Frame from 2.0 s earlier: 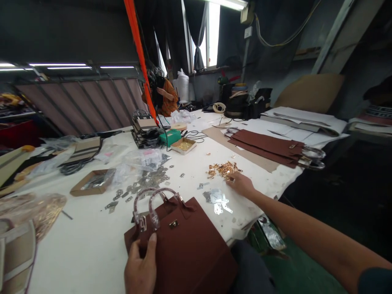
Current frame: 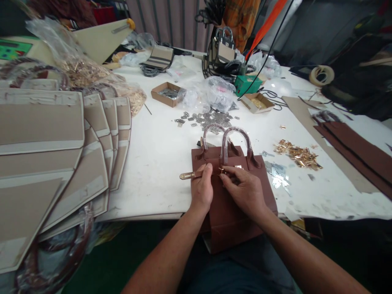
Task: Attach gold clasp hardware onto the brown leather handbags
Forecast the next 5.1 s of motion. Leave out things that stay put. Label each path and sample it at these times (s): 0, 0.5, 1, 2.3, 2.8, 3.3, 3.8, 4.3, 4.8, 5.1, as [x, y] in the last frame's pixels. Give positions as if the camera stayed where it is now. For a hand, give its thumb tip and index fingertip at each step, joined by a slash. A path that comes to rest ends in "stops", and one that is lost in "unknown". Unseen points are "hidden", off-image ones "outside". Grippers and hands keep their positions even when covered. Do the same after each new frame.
brown leather handbag panel with gold lock: [234, 203] [232, 203] [234, 204] [240, 187] [266, 192] [242, 190] [238, 194] [239, 198] [237, 198] [240, 200]
small gold clasp: [222, 170] [218, 169] [217, 168] [219, 164] hidden hidden hidden hidden hidden [212, 182]
small gold clasp: hidden hidden hidden hidden hidden hidden [306, 163] [248, 168] [255, 165] [256, 168]
left hand: [209, 165]/[213, 173] [211, 166]/[217, 173] [211, 166]/[218, 171] [220, 157]/[213, 156] [256, 158]/[255, 146] [249, 161]/[249, 155] [252, 161]/[252, 158] [270, 159]/[267, 153] [243, 165]/[240, 156] [247, 167]/[237, 161]
right hand: [224, 175]/[221, 169] [220, 174]/[218, 169] [218, 174]/[215, 172] [303, 160]/[302, 156] [303, 160]/[297, 161] [304, 163]/[294, 160] [309, 167]/[305, 169] [248, 171]/[244, 168] [259, 166]/[256, 166] [260, 172]/[256, 171]

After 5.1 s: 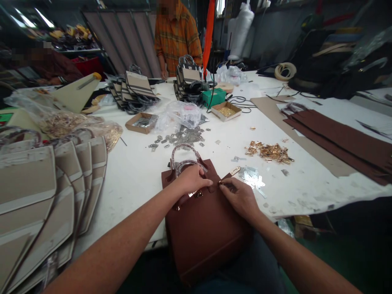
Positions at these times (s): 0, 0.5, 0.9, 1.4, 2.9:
brown leather handbag panel with gold lock: [207, 219] [210, 225] [213, 229] stops
small gold clasp: [178, 206] [179, 214] [182, 220] [182, 222] hidden
small gold clasp: [220, 182] [227, 188] [227, 191] stops
left hand: [211, 183]/[203, 178] [218, 189]/[217, 190] [224, 194]/[226, 194] [225, 201]/[226, 198] [218, 188]/[211, 192]
right hand: [223, 186]/[221, 184] [230, 192]/[228, 191] [232, 194]/[228, 193] [231, 198]/[229, 197] [232, 200]/[227, 198]

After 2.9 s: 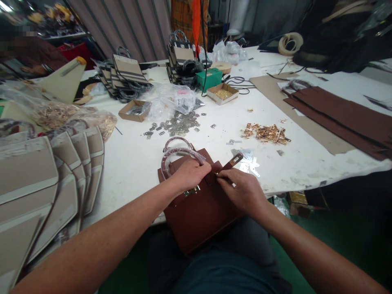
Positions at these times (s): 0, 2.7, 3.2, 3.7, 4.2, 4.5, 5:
brown leather handbag panel with gold lock: [201, 206] [7, 184] stops
plain brown leather handbag panel: hidden [178, 171] [187, 168] [195, 173] [202, 178] [203, 182] [202, 188]
right hand: [222, 179]/[217, 178] [197, 185]/[191, 177] [203, 178]/[202, 171] [263, 142]/[261, 141] [275, 138]/[272, 135] [276, 137]/[272, 136] [272, 153]/[270, 155]

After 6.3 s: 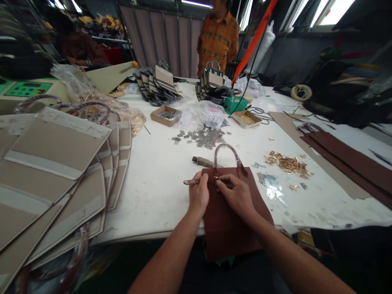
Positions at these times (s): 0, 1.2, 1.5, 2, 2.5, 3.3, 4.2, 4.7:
plain brown leather handbag panel: [233, 212] [234, 213] [233, 211] [232, 211] [234, 211] [234, 205] [240, 214] [243, 213]
small gold clasp: hidden hidden hidden hidden hidden hidden [252, 186] [250, 175]
left hand: [205, 175]/[209, 178] [207, 174]/[210, 178] [207, 174]/[212, 178] [207, 173]/[212, 176] [209, 173]/[214, 174] [211, 170]/[207, 171] [245, 172]/[245, 175] [243, 168]/[238, 169]
right hand: [218, 181]/[218, 182] [218, 181]/[219, 183] [214, 180]/[215, 183] [214, 181]/[213, 179] [214, 179]/[217, 177] [263, 175]/[261, 173] [255, 187]/[250, 187] [251, 175]/[246, 175]

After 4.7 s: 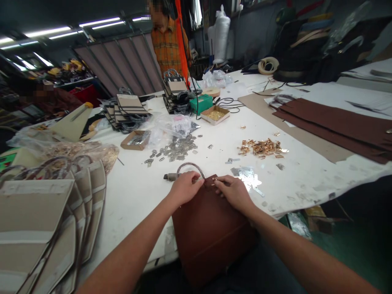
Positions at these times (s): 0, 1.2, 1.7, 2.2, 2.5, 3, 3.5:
plain brown leather handbag panel: [211, 227] [208, 226] [210, 228] [212, 233] [211, 230] [211, 230] [205, 222]
small gold clasp: [215, 181] [219, 188] [223, 190] [222, 194] [224, 194] [223, 195] [218, 184]
left hand: [205, 178]/[203, 178] [213, 194]/[211, 194] [217, 196]/[217, 197] [218, 202]/[217, 201] [218, 200]/[218, 202] [218, 200]/[221, 199] [212, 185]/[214, 182]
right hand: [215, 182]/[212, 183] [222, 193]/[220, 191] [226, 195]/[222, 192] [226, 198]/[220, 195] [227, 199]/[222, 198] [227, 199]/[224, 196] [219, 188]/[220, 183]

